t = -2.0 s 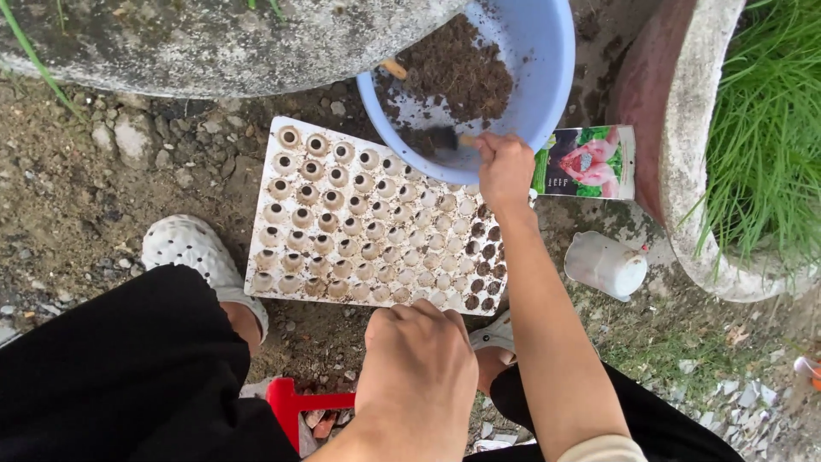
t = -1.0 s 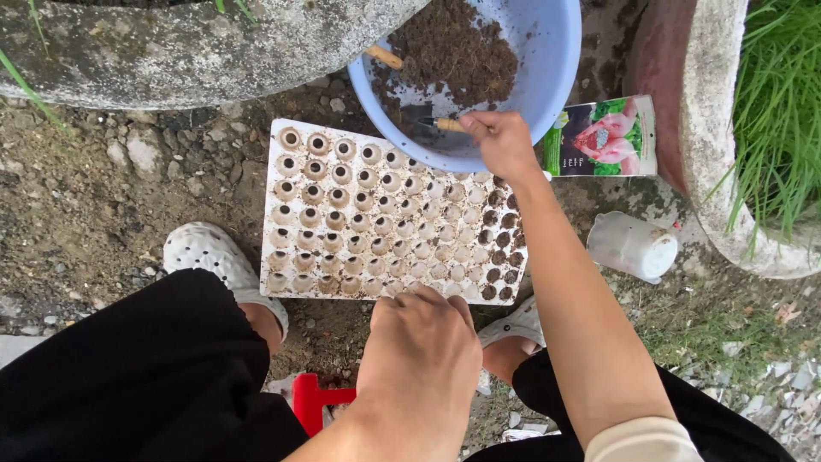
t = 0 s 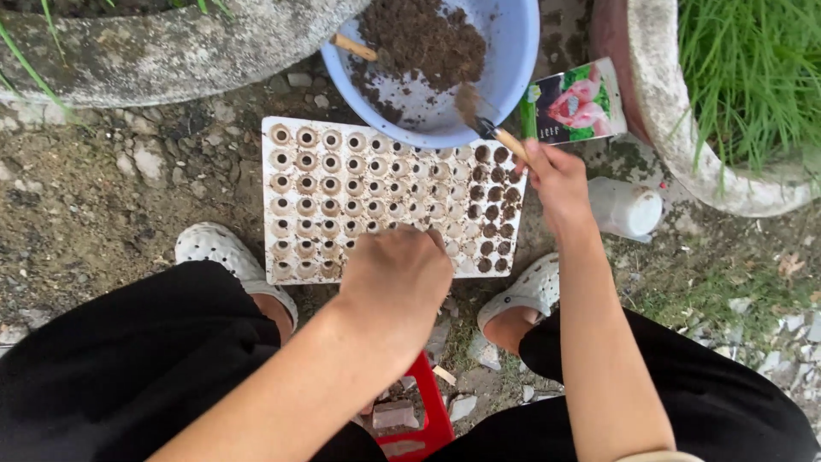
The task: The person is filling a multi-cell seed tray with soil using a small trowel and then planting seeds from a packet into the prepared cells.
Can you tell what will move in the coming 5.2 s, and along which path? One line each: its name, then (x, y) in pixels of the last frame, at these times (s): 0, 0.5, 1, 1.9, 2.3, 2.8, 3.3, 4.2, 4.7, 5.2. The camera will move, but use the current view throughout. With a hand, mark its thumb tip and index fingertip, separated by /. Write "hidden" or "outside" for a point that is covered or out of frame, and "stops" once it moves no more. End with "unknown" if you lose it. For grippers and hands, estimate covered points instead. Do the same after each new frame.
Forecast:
wide mini trowel with wooden handle: (494, 131) (511, 259) (504, 267) (498, 265) (497, 249) (494, 245) (520, 158) (411, 106) (467, 136) (508, 265)
left hand: (391, 298)/(396, 281) (411, 293)/(423, 291) (405, 315)/(416, 326) (404, 317)/(412, 322) (393, 317)/(407, 323) (401, 328)/(414, 324) (415, 372)/(423, 332) (410, 282)/(406, 237) (380, 317)/(403, 280) (374, 333)/(399, 320)
right hand: (527, 140)/(515, 167) (527, 274)/(517, 282) (517, 282)/(516, 279) (515, 270)/(514, 273) (521, 252)/(515, 254) (507, 251)/(510, 256) (541, 175)/(536, 176) (432, 116)/(426, 114) (495, 151)/(481, 156) (516, 282)/(506, 294)

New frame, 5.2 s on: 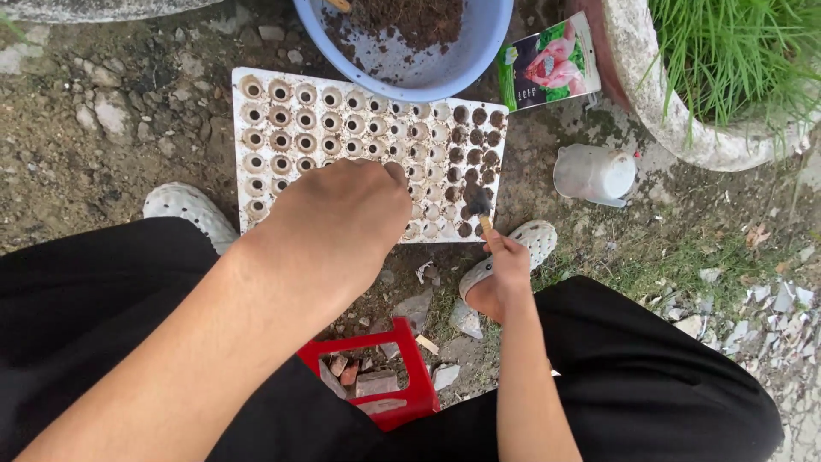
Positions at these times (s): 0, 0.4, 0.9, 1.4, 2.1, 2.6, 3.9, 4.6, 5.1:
wide mini trowel with wooden handle: (484, 217) (474, 228) (469, 234) (463, 234) (460, 217) (394, 37) (391, 54) (481, 174) (473, 248)
left hand: (340, 246)/(367, 235) (334, 256)/(361, 254) (348, 256)/(368, 261) (355, 271)/(373, 253) (374, 261)/(386, 252) (424, 251)/(399, 209) (406, 235)/(383, 233) (343, 256)/(370, 210) (346, 274)/(374, 252)
right hand: (492, 233)/(482, 247) (483, 242)/(472, 251) (470, 240)/(470, 252) (466, 253)/(466, 252) (462, 243)/(457, 244) (405, 41)/(402, 54) (414, 47)/(409, 67) (500, 195)/(485, 203) (478, 265)/(463, 262)

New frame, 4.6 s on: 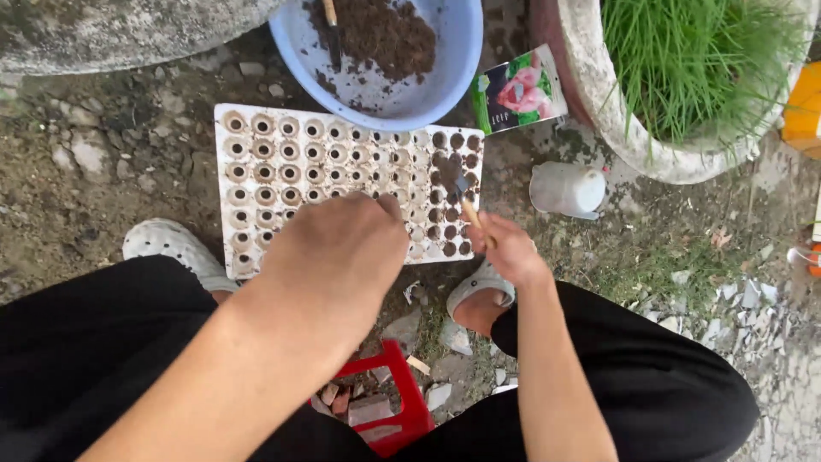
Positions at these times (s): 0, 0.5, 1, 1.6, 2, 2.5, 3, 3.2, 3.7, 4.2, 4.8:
wide mini trowel with wooden handle: (463, 196) (459, 266) (447, 271) (445, 274) (450, 279) (448, 268) (480, 248) (495, 242) (499, 175) (501, 212) (419, 236)
mini three-prong rake with wooden handle: hidden hidden hidden hidden hidden hidden (403, 238) (402, 230) (421, 223) (412, 191) (388, 221)
left hand: (340, 287)/(363, 241) (343, 304)/(368, 281) (339, 302)/(369, 289) (345, 305)/(365, 300) (342, 307)/(365, 299) (340, 300)/(363, 296) (369, 263)/(368, 257) (381, 253)/(378, 238) (414, 237)/(402, 230) (399, 209)/(393, 202) (370, 304)/(357, 283)
right hand: (482, 215)/(468, 224) (465, 283)/(450, 280) (449, 289)/(446, 290) (448, 292)/(448, 294) (458, 292)/(463, 284) (453, 276)/(450, 276) (497, 270)/(483, 269) (508, 256)/(493, 266) (516, 163)/(511, 179) (502, 230)/(498, 231) (437, 257)/(430, 252)

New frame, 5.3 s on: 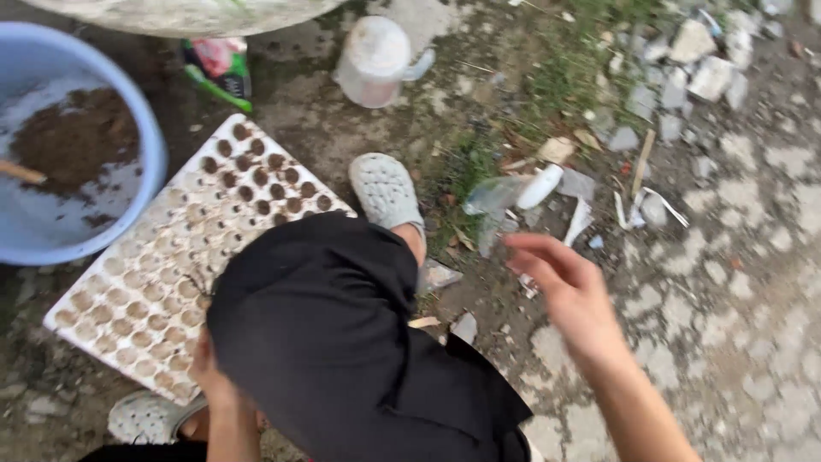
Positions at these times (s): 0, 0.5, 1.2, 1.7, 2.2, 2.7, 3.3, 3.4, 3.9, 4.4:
wide mini trowel with wooden handle: (208, 306) (191, 332) (131, 323) (86, 336) outside outside outside outside outside outside
mini three-prong rake with wooden handle: (203, 302) (166, 339) (121, 328) (72, 341) outside outside outside outside outside outside
narrow mini trowel with wooden handle: (36, 177) (36, 177) (17, 169) outside (168, 170) (173, 156) (175, 157) (175, 157) (176, 158) hidden
left hand: (171, 376)/(177, 359) (180, 358)/(168, 339) (133, 355)/(135, 344) (88, 370)/(89, 352) outside outside outside outside outside outside
right hand: (517, 260)/(505, 244) (366, 173)/(351, 163) outside outside (144, 181)/(137, 174) (135, 173)/(149, 173) (155, 156)/(154, 158) (166, 172)/(183, 165) (131, 182)/(143, 181) (199, 170)/(169, 158)

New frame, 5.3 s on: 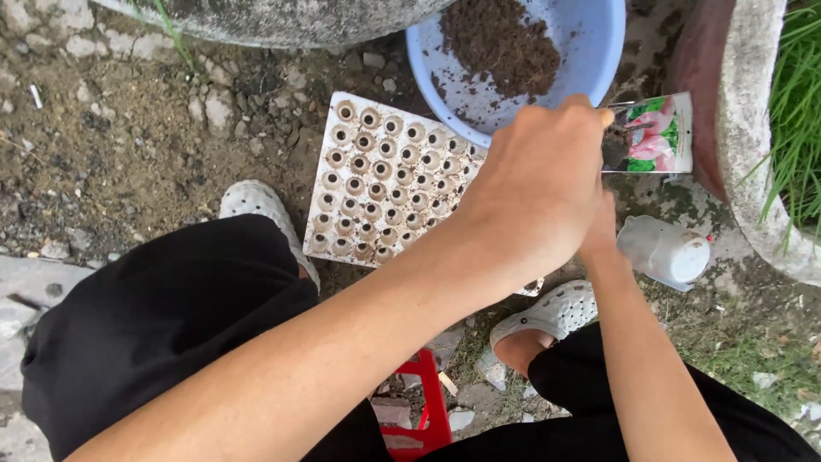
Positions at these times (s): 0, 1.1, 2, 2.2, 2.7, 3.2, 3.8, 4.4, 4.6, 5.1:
wide mini trowel with wooden handle: (611, 149) (623, 189) (626, 188) (625, 192) (623, 192) (618, 192) (609, 192) (608, 195) stops
mini three-prong rake with wooden handle: (607, 117) (628, 165) (633, 163) (634, 166) (629, 167) (624, 165) (616, 166) (614, 171) stops
narrow mini trowel with wooden handle: hidden hidden (561, 214) (556, 213) (555, 218) (551, 216) (553, 218) (564, 225) (549, 236) (549, 236)
left hand: (567, 169)/(574, 150) (618, 185)/(596, 194) (623, 192)/(597, 193) (622, 198)/(597, 198) (619, 195)/(593, 194) (612, 191)/(587, 188) (596, 183)/(592, 164) (598, 188)/(589, 168) (600, 189)/(592, 171) (602, 193)/(593, 174)
right hand: (555, 201)/(561, 163) (566, 203)/(571, 189) (572, 221)/(568, 214) (566, 215)/(563, 211) (566, 217)/(563, 230) (556, 221)/(559, 230) (555, 214)/(564, 241) (574, 215)/(580, 244) (556, 231)/(547, 241) (558, 230)/(550, 246)

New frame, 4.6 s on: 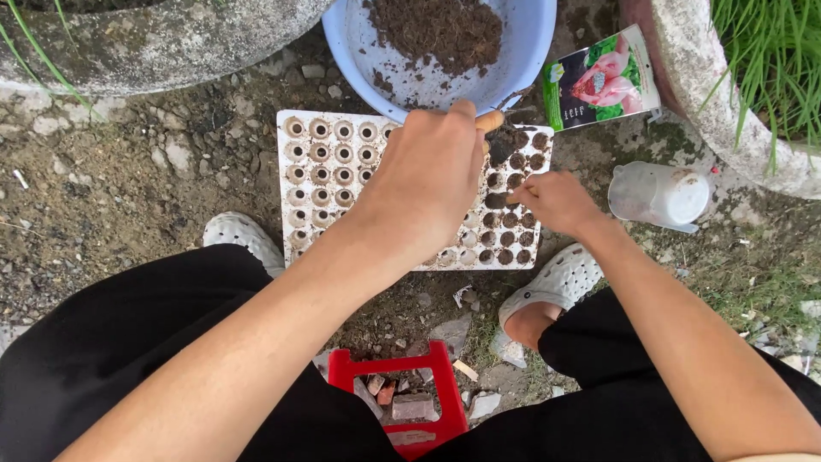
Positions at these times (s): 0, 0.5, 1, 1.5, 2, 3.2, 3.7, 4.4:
wide mini trowel with wooden handle: (495, 146) (497, 150) (495, 153) (495, 154) (496, 155) (494, 160) (482, 161) (486, 168)
mini three-prong rake with wooden handle: (494, 119) (495, 123) (494, 127) (494, 127) (493, 130) (493, 133) (480, 133) (485, 136)
narrow mini trowel with wooden handle: (507, 199) (506, 199) (509, 198) (510, 201) (503, 203) (508, 206) (502, 226) (497, 225)
left hand: (478, 141)/(478, 124) (482, 144)/(482, 127) (478, 152)/(479, 129) (477, 158)/(479, 127) (477, 160)/(481, 136) (464, 166)/(482, 138) (454, 164)/(476, 139) (448, 173)/(477, 144)
right hand: (511, 193)/(507, 204) (511, 191)/(511, 209) (520, 189)/(513, 204) (523, 191)/(517, 203) (507, 201)/(524, 232) (513, 198)/(523, 223) (503, 226)/(515, 249) (499, 223)/(514, 246)

